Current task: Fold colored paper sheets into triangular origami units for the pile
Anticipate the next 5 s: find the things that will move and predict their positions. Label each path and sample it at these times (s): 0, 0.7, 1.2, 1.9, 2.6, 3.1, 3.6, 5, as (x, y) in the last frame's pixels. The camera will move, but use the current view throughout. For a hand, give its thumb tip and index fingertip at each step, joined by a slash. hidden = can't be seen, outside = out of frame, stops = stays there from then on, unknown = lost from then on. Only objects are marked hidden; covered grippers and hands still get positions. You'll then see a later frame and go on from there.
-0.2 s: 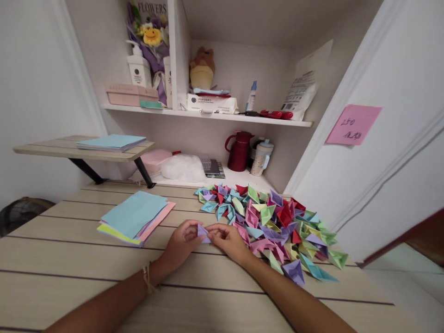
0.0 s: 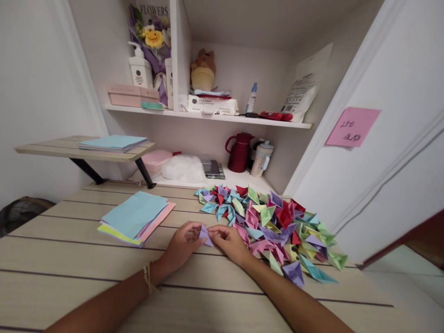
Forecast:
purple folded paper: (205, 236) (208, 240) (209, 243) (204, 238) (204, 242) (212, 227) (202, 232) (253, 212)
left hand: (205, 239)/(204, 228) (205, 235)/(206, 239) (209, 243)/(209, 241) (206, 240)/(209, 238) (205, 235)/(209, 240) (204, 232)/(206, 222) (205, 235)/(203, 233) (158, 220)/(157, 208)
right hand: (209, 235)/(206, 234) (212, 243)/(209, 233) (215, 243)/(207, 239) (209, 238)/(207, 236) (210, 239)/(209, 241) (215, 230)/(216, 232) (207, 240)/(207, 230) (247, 210)/(248, 203)

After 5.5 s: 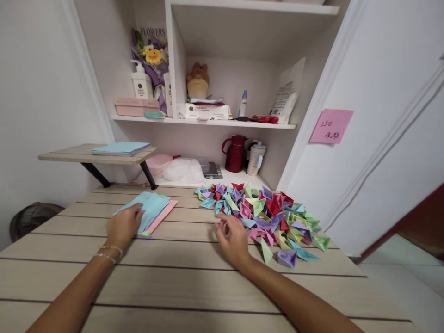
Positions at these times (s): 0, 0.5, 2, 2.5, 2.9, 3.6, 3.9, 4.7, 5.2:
light blue paper sheet: (142, 207) (199, 235) (196, 218) (202, 222) (203, 226) (198, 227) (198, 232) (202, 232) (203, 236)
left hand: (145, 210)/(143, 206) (193, 229)/(190, 225) (192, 231)/(185, 223) (191, 226)/(193, 232) (196, 238)/(199, 223) (194, 232)/(191, 226) (197, 238)/(192, 223) (195, 234)/(195, 235) (195, 236)/(196, 236)
right hand: (219, 226)/(216, 217) (211, 231)/(216, 208) (210, 229)/(212, 221) (210, 231)/(211, 232) (206, 242)/(205, 221) (208, 229)/(208, 221) (208, 231)/(207, 233) (207, 235)/(208, 230) (209, 235)/(207, 232)

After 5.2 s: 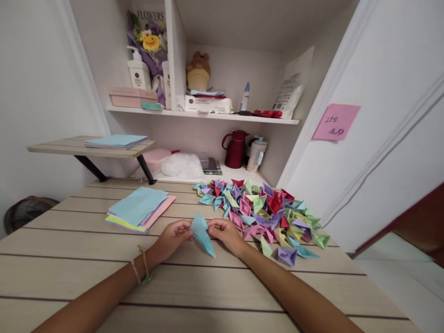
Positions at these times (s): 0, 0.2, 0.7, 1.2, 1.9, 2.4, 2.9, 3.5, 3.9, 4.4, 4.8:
left hand: (194, 234)/(194, 233) (194, 233)/(194, 233) (195, 237)/(195, 235) (196, 233)/(197, 226) (194, 246)/(195, 229) (191, 228)/(189, 226) (194, 244)/(196, 220) (196, 242)/(199, 229) (194, 232)/(196, 235) (193, 231)/(195, 226) (195, 236)/(196, 226)

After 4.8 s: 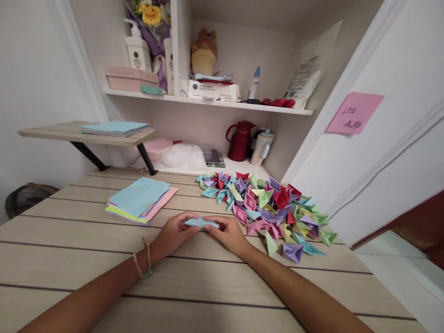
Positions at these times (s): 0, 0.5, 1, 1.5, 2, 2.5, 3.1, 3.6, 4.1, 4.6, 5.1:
left hand: (198, 229)/(198, 219) (198, 229)/(200, 216) (195, 231)/(202, 216) (202, 234)/(202, 219) (197, 227)/(201, 223) (198, 227)/(198, 224) (199, 227)/(201, 224) (200, 230)/(198, 222) (199, 224)/(199, 229) (202, 228)/(206, 223) (200, 227)/(199, 232)

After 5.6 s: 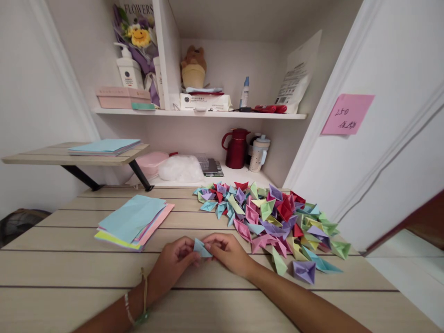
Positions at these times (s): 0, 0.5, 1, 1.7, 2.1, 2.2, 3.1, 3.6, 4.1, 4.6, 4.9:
left hand: (201, 254)/(201, 254) (202, 256)/(203, 263) (201, 274)/(203, 248) (198, 256)/(199, 250) (198, 252)/(200, 256) (199, 253)/(201, 253) (199, 250)/(199, 244) (203, 259)/(200, 248) (202, 257)/(199, 249) (199, 251)/(199, 250) (199, 249)/(199, 256)
right hand: (206, 246)/(201, 246) (208, 259)/(201, 246) (212, 260)/(196, 255) (205, 249)/(200, 245) (204, 253)/(200, 248) (204, 252)/(201, 243) (204, 247)/(204, 247) stops

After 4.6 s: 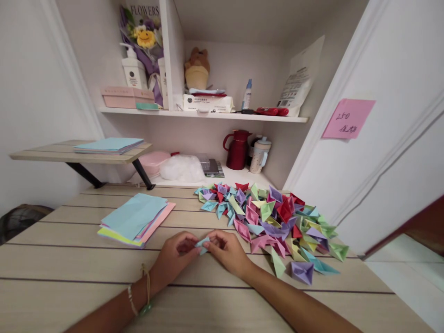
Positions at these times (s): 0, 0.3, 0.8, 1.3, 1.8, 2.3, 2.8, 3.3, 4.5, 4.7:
light blue paper sheet: (135, 215) (135, 215) (135, 215) (135, 215) (135, 215) (135, 215) (135, 215) (135, 215) (202, 240) (204, 231)
left hand: (200, 249)/(199, 248) (200, 248)/(200, 254) (193, 238)/(192, 241) (195, 245)/(197, 248) (200, 253)/(200, 238) (199, 252)/(202, 239) (196, 246)/(199, 244) (191, 243)/(191, 229) (187, 265)/(195, 259) (196, 269)/(192, 231)
right hand: (204, 245)/(204, 244) (204, 247)/(204, 246) (209, 242)/(205, 237) (206, 250)/(201, 248) (207, 243)/(206, 242) (203, 253)/(199, 247) (203, 255)/(199, 245) (210, 248)/(204, 242) (207, 265)/(206, 230) (214, 248)/(211, 231)

